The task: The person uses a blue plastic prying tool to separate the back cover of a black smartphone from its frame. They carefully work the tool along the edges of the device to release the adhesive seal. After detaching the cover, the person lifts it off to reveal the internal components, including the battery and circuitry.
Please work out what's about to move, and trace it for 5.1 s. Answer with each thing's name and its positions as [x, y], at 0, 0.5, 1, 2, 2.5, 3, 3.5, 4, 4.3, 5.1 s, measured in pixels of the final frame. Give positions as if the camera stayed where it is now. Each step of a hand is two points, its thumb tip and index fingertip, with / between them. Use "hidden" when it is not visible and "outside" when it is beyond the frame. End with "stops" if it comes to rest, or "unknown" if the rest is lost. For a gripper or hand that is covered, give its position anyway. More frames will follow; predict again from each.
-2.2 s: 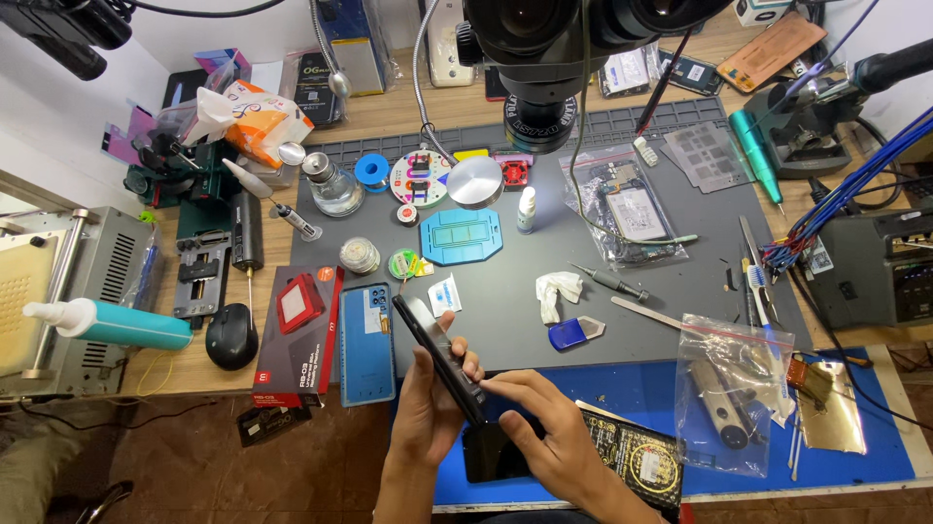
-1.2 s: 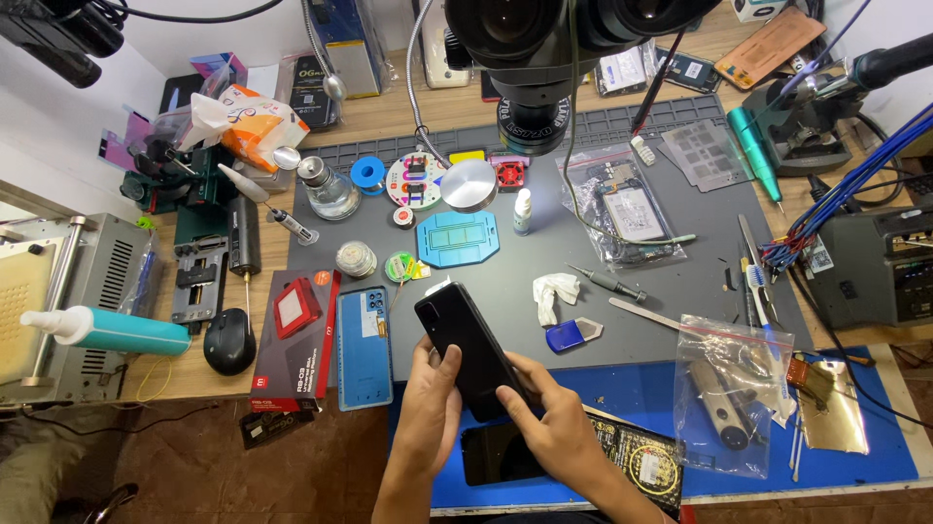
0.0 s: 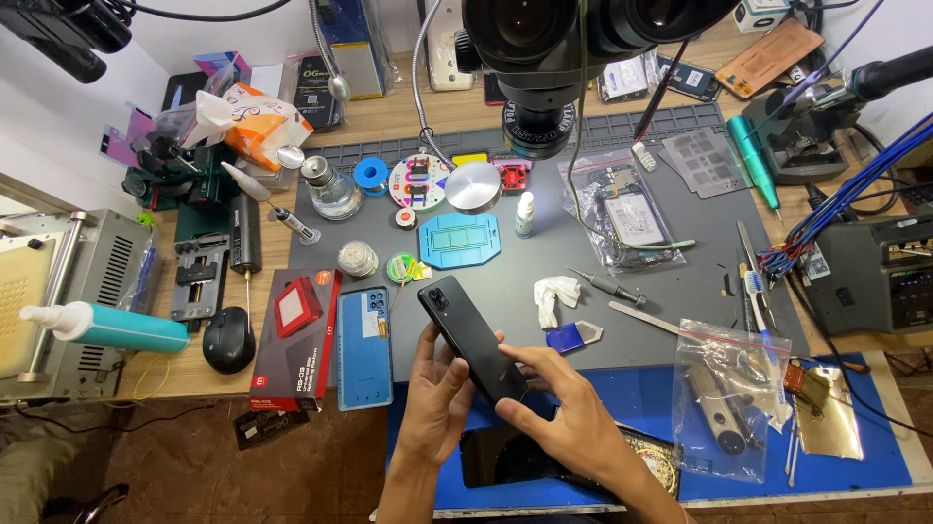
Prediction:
black smartphone: [474, 345] [473, 343] [463, 342] [468, 351] [470, 351] [472, 351] [464, 355] [448, 349] stops
left hand: [462, 362]/[449, 311] [468, 363]/[447, 312] [458, 353]/[435, 308] [480, 373]/[422, 292] [482, 376]/[426, 291] [481, 371]/[428, 292] [458, 354]/[420, 298] [441, 344]/[400, 303] [442, 344]/[399, 303] [419, 337]/[405, 308]
right hand: [499, 401]/[496, 348] [495, 409]/[488, 355] [488, 425]/[487, 352] [495, 414]/[486, 364] [501, 413]/[489, 363] [504, 411]/[492, 361] [512, 403]/[488, 360] [512, 399]/[498, 363] [514, 396]/[501, 366] [515, 387]/[505, 365]

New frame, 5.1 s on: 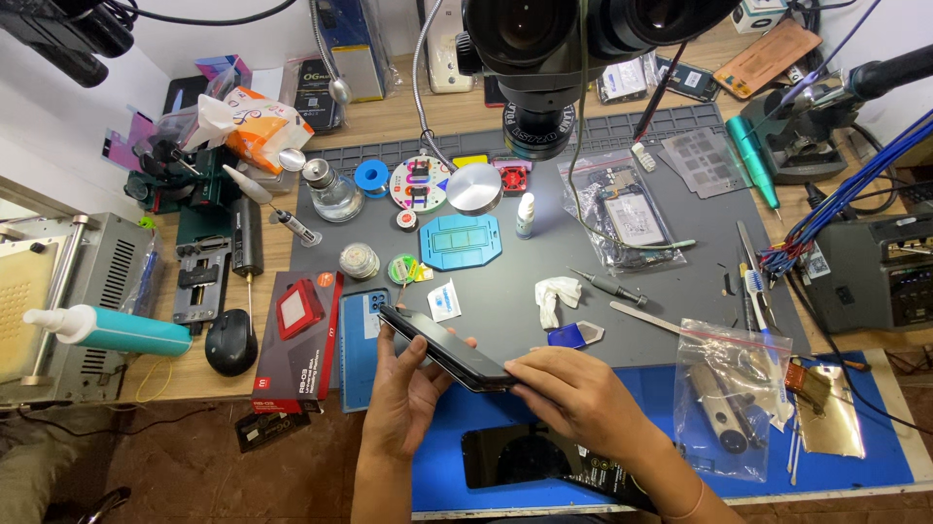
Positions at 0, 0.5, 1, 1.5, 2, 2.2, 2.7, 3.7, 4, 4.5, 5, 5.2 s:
black smartphone: [446, 348] [449, 351] [452, 352] [442, 346] [443, 346] [451, 344] [460, 340] [471, 338] [478, 337] [497, 344] [516, 354] [528, 372]
left hand: [422, 339]/[408, 310] [425, 342]/[407, 308] [427, 344]/[408, 310] [439, 348]/[381, 308] [450, 350]/[374, 310] [471, 356]/[389, 307] [486, 353]/[403, 302] [508, 356]/[436, 304] [514, 360]/[450, 310] [528, 370]/[462, 321] [527, 376]/[546, 367] [536, 400]/[566, 400]
right hand: [519, 388]/[508, 367] [521, 389]/[514, 368] [522, 385]/[520, 368] [514, 383]/[511, 363] [513, 384]/[510, 362] [506, 373]/[502, 352] [506, 369]/[499, 342] [524, 354]/[515, 332] [509, 348]/[504, 330] [532, 361]/[526, 330] [595, 343]/[531, 349] [571, 397]/[528, 360]

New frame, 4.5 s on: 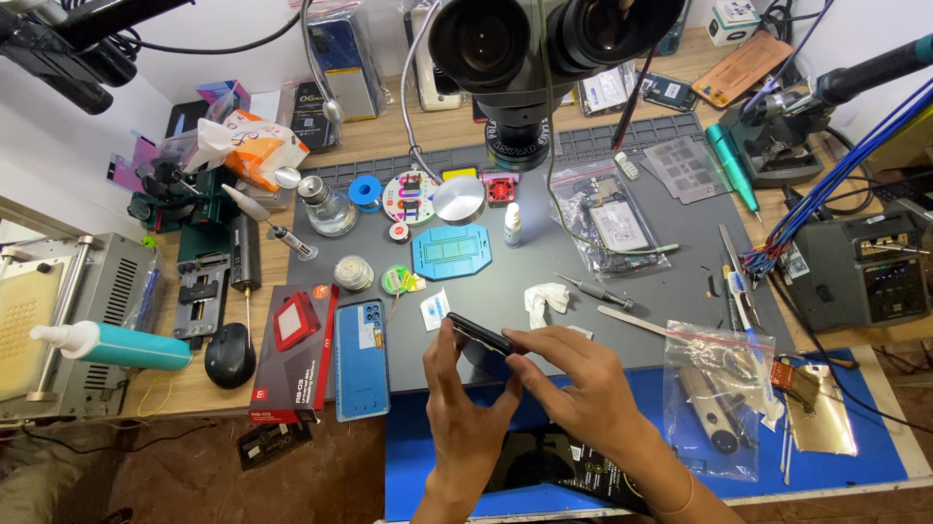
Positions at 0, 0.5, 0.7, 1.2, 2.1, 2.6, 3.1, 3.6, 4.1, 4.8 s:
black smartphone: [483, 348] [502, 358] [514, 375] [520, 377] [468, 340] [456, 334] [457, 336] [458, 335] [454, 335] [448, 335]
left hand: [516, 374]/[448, 327] [514, 379]/[529, 369] [524, 403]/[550, 401] [453, 368]/[502, 348] [462, 319]/[435, 275] [446, 314]/[414, 276] [447, 314]/[419, 284] [454, 317]/[422, 285] stops
right hand: [515, 363]/[508, 334] [576, 344]/[517, 353] [553, 397]/[515, 364] [544, 418]/[514, 360] [508, 385]/[486, 351] [509, 371]/[499, 354] [509, 368]/[507, 360] [500, 355]/[495, 336] [489, 353]/[491, 347] [473, 343]/[469, 331]

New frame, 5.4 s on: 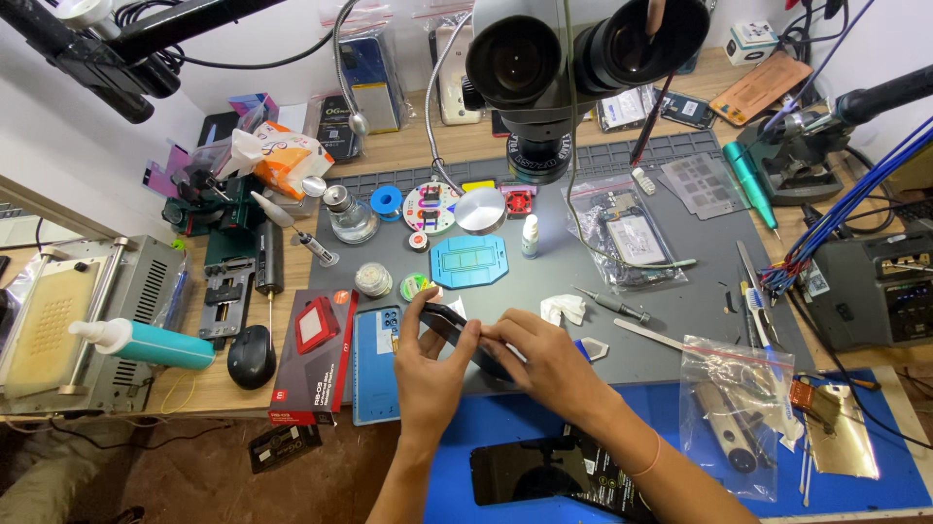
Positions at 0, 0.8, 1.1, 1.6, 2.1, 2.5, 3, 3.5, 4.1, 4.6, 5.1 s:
black smartphone: [468, 341] [460, 336] [468, 338] [486, 343] [501, 339] [490, 334] [490, 339] [489, 337] [479, 341] [494, 343] [494, 343]
left hand: [474, 326]/[442, 293] [459, 319]/[429, 293] [452, 311]/[423, 280] [479, 319]/[454, 273] [522, 353]/[506, 320] [531, 360]/[486, 310] [529, 359]/[468, 314] [517, 360]/[456, 315] [509, 352]/[475, 317] [503, 343]/[505, 328] [517, 352]/[499, 316]
right hand: [487, 343]/[483, 338] [503, 350]/[514, 356] [516, 343]/[502, 332] [511, 406]/[506, 364] [521, 407]/[513, 354] [532, 342]/[522, 325] [526, 340]/[534, 348] [528, 334]/[523, 324] [515, 327]/[500, 318] [510, 326]/[497, 324] [505, 304]/[491, 299]

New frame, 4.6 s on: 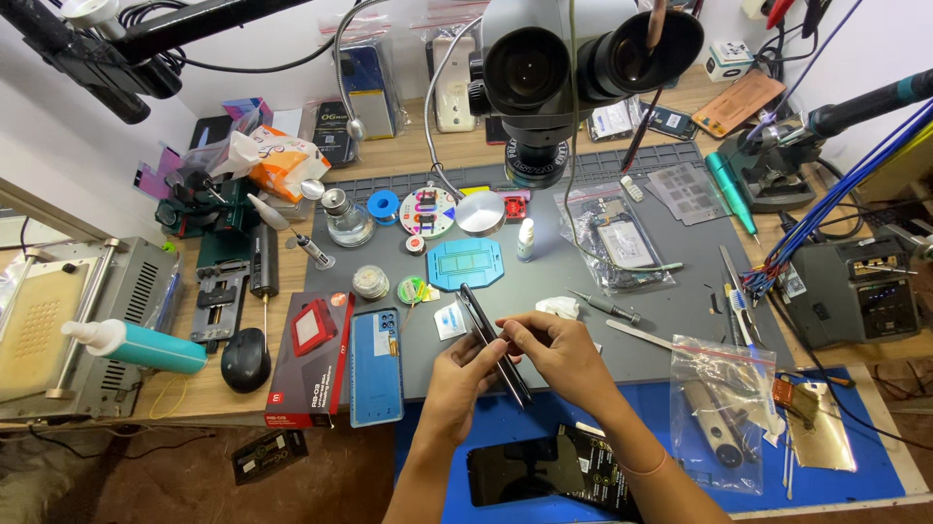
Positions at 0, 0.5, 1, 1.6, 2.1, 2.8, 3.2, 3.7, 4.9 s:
black smartphone: [493, 344] [493, 342] [474, 322] [490, 330] [492, 339] [488, 341] [485, 342] [498, 362] [508, 346]
left hand: [502, 342]/[503, 329] [516, 351]/[497, 317] [498, 341]/[443, 298] [494, 344]/[455, 307] [502, 347]/[477, 314] [483, 342]/[497, 315] [485, 341]/[513, 318] [497, 365]/[528, 348] [519, 341]/[511, 322]
right hand: [509, 326]/[496, 324] [505, 304]/[491, 299] [518, 312]/[509, 310] [527, 311]/[514, 304] [516, 323]/[513, 322] [530, 327]/[539, 338] [526, 337]/[538, 345] [531, 367]/[516, 376] [525, 387]/[515, 356]

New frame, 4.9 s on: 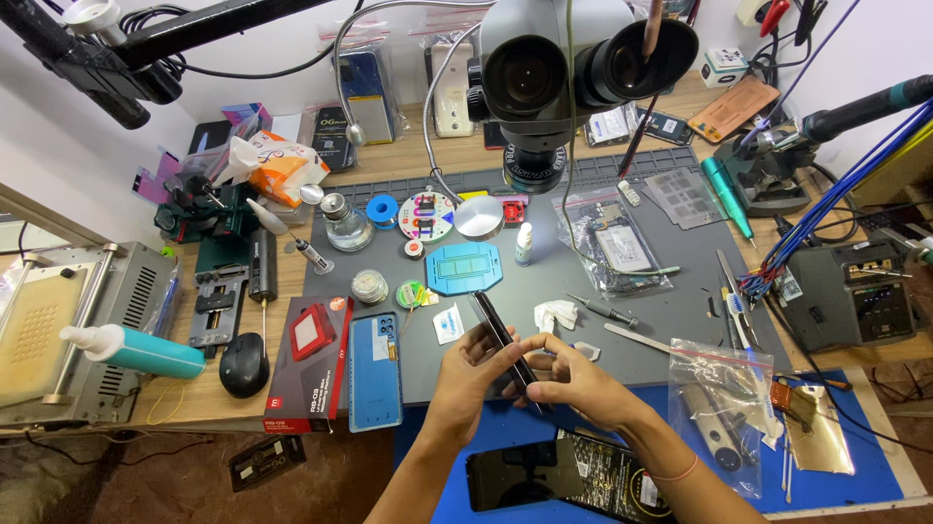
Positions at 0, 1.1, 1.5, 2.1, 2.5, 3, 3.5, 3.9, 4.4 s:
black smartphone: [507, 349] [492, 329] [501, 333] [485, 336] [487, 343] [499, 360] [510, 372] [504, 381] [507, 385]
left hand: [518, 344]/[510, 326] [521, 351]/[464, 297] [525, 350]/[472, 302] [519, 356]/[470, 306] [517, 350]/[460, 313] [485, 349]/[488, 328] [470, 353]/[477, 320] [476, 340]/[484, 318] [469, 344]/[486, 334]
right hand: [524, 390]/[514, 359] [531, 323]/[524, 314] [543, 322]/[547, 334] [545, 354]/[522, 329] [506, 381]/[509, 360] [518, 372]/[507, 367] [524, 376]/[518, 384] [515, 387]/[497, 371] [518, 385]/[511, 385]

